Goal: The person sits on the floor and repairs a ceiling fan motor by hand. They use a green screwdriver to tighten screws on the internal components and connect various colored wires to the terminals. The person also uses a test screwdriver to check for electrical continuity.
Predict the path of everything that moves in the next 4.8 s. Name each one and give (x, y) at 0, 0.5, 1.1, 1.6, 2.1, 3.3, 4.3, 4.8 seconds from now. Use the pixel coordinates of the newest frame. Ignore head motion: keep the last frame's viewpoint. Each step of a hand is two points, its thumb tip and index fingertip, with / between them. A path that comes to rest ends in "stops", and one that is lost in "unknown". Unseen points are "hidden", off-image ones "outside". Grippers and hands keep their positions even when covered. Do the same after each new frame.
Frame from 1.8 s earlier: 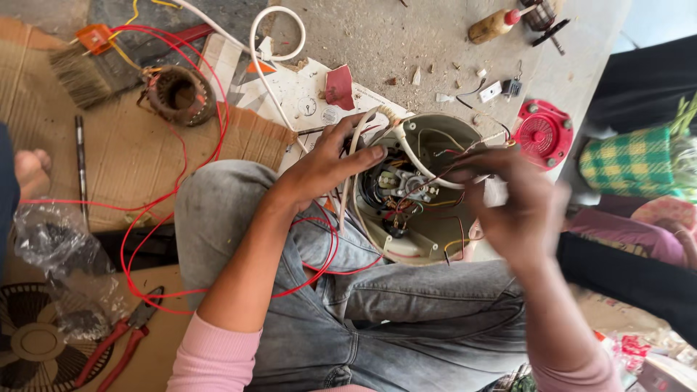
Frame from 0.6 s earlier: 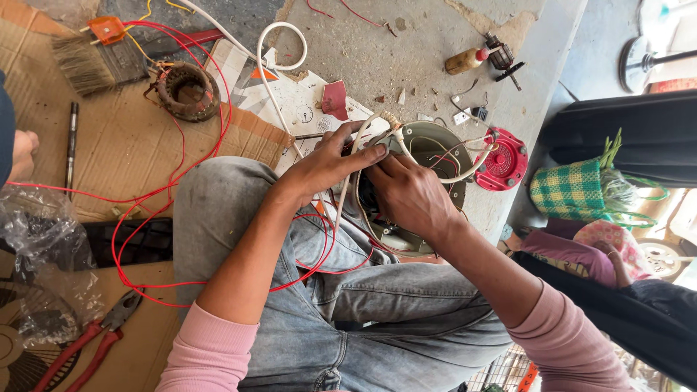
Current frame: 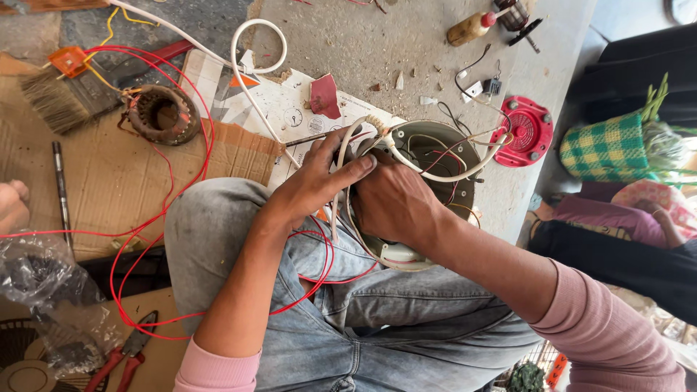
round grey-green motor housing with wires and white cord: (412, 194) (419, 195) (420, 193) (420, 193) (421, 192) (370, 177) (413, 185) (412, 184)
left hand: (369, 162)/(359, 128) (371, 167)/(357, 130) (379, 165)/(368, 128) (378, 166)/(367, 129) (377, 165)/(367, 128) (350, 131)/(348, 101) (397, 138)/(381, 117) (389, 140)/(373, 119)
right hand: (366, 197)/(366, 191) (364, 198)/(360, 181) (372, 194)/(358, 172) (375, 192)/(360, 167) (371, 194)/(367, 176) (435, 216)/(423, 200) (527, 158)/(530, 141) (522, 175)/(528, 141)

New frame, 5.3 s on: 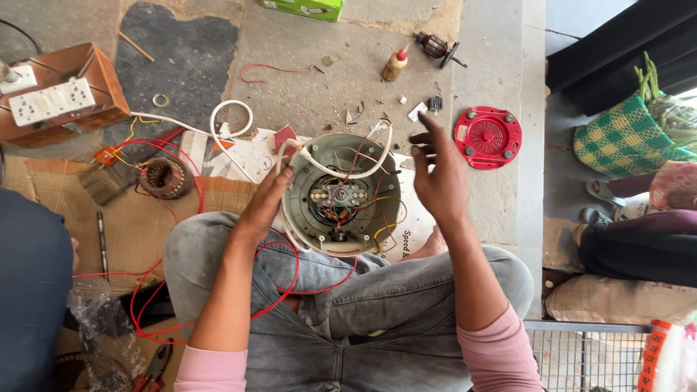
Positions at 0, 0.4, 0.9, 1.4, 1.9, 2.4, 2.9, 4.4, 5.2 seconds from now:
round grey-green motor housing with wires and white cord: (341, 195) (342, 195) (344, 194) (345, 194) (345, 194) (344, 192) (348, 191) (340, 213) (347, 194)
left hand: (296, 159)/(297, 141) (296, 161)/(299, 143) (297, 163)/(301, 145) (297, 165)/(301, 146) (298, 163)/(302, 146) (298, 159)/(306, 140) (299, 163)/(311, 148) (295, 184)/(296, 167) (301, 175)/(312, 153)
right hand: (418, 148)/(424, 115) (408, 142)/(409, 123) (408, 146)/(418, 119) (410, 144)/(420, 120) (411, 145)/(420, 119) (412, 141)/(420, 118) (414, 142)/(414, 126) (412, 109)/(395, 100) (457, 106)/(455, 100)

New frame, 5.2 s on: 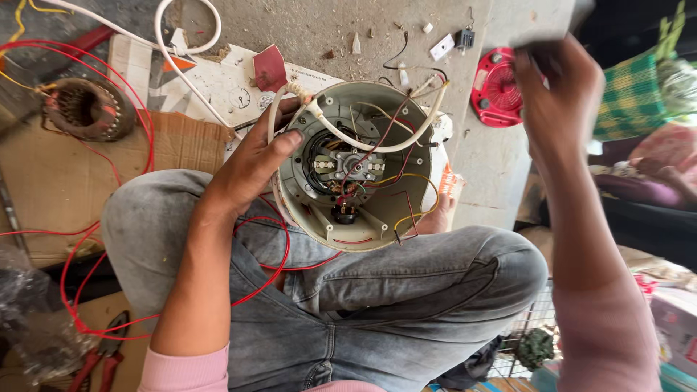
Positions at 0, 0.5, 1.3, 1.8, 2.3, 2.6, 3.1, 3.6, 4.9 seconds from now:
round grey-green motor housing with wires and white cord: (354, 167) (357, 165) (352, 159) (348, 157) (337, 148) (337, 147) (333, 144) (331, 140) (315, 139)
small metal screw: hidden (413, 215) hidden hidden hidden hidden hidden hidden (339, 189)
left hand: (295, 138)/(306, 99) (294, 136)/(297, 97) (295, 134)/(299, 90) (292, 136)/(290, 87) (289, 129)/(285, 86) (291, 131)/(282, 83) (291, 132)/(278, 79) (290, 132)/(277, 78) (322, 199)/(321, 190)
right hand: (518, 59)/(517, 50) (425, 225)/(421, 209) (387, 215)/(372, 201) (373, 212)/(351, 197) (383, 213)/(373, 207) (375, 212)/(368, 206) (389, 207)/(373, 204) (384, 207)/(369, 205) (362, 205)/(342, 187)

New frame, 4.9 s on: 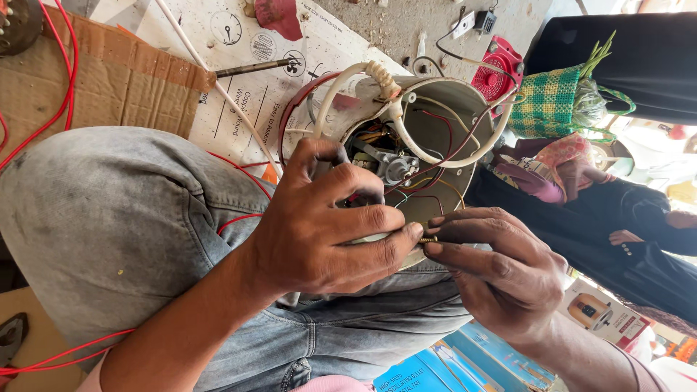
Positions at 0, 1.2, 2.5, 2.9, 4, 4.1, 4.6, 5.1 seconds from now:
round grey-green motor housing with wires and white cord: (405, 169) (386, 150) (398, 153) (394, 158) (415, 190) (425, 198) (431, 208) (404, 188)
left hand: (406, 251)/(412, 242) (364, 179)/(365, 88) (366, 181)/(365, 83) (365, 191)/(366, 91) (381, 194)/(350, 89) (402, 214)/(369, 92) (425, 226)/(505, 181) (423, 211)/(400, 108)
right hand: (444, 256)/(436, 240) (420, 220)/(415, 216) (407, 228)/(400, 222) (412, 229)/(407, 224) (419, 216)/(397, 203) (451, 225)/(430, 203) (615, 213)/(602, 197) (607, 216)/(596, 193)

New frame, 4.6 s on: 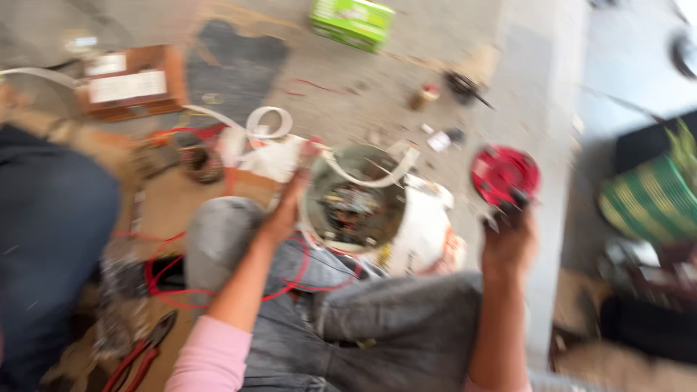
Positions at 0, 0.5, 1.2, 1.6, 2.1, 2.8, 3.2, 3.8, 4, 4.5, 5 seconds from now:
green-handled screwdriver with long yellow shaft: hidden hidden hidden hidden hidden outside (357, 248) (473, 266) (451, 252) (436, 244) (422, 233)
left hand: (322, 187)/(327, 141) (297, 161)/(310, 143) (186, 131)/(218, 121) outside outside outside (354, 245)/(405, 248) (356, 205)/(368, 197) (350, 197)/(367, 196) (347, 202)/(367, 203) (346, 202)/(366, 203)
right hand: (540, 196)/(521, 187) (535, 200)/(512, 185) (583, 220)/(533, 166) (532, 191)/(511, 185) (541, 189)/(517, 194) (475, 219)/(495, 202) (382, 309)/(393, 305) (489, 292)/(503, 264) (496, 296)/(507, 269) (543, 265)/(504, 275) (517, 241)/(467, 265)

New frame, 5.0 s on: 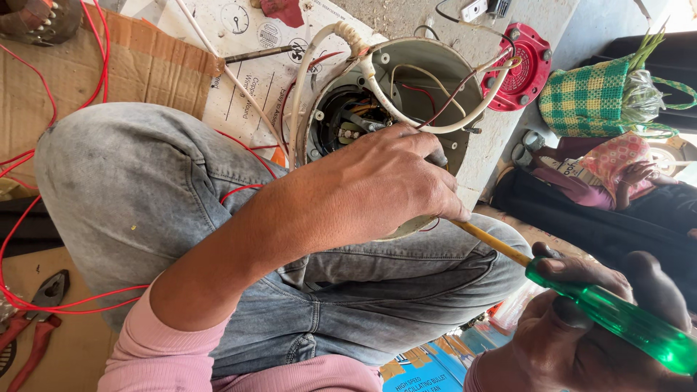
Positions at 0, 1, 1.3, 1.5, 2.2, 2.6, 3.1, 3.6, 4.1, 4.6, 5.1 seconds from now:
round grey-green motor housing with wires and white cord: (392, 133) (392, 133) (383, 139) (381, 138) (380, 138) (385, 142) (388, 145) (389, 143) (383, 142) stops
green-handled screwdriver with long yellow shaft: (534, 267) (514, 268) (518, 257) (514, 256) (526, 243) (527, 247) (509, 267) (521, 272) (515, 261) (504, 254) (514, 247)
left hand: (430, 206)/(463, 213) (354, 56)/outside (360, 85)/outside (356, 88)/(349, 7) (350, 90)/(347, 41) (362, 74)/(354, 5) (362, 63)/outside (358, 69)/(321, 2) (357, 64)/outside stops
right hand: (633, 282)/(556, 291) (552, 275)/(682, 343) (534, 249)/(663, 327) (538, 261)/(663, 320) (540, 248)/(662, 316) (572, 290)/(599, 269) (490, 270)/(515, 220) (523, 275)/(529, 252) (528, 279)/(517, 240) (511, 302)/(499, 241) (512, 295)/(495, 224)

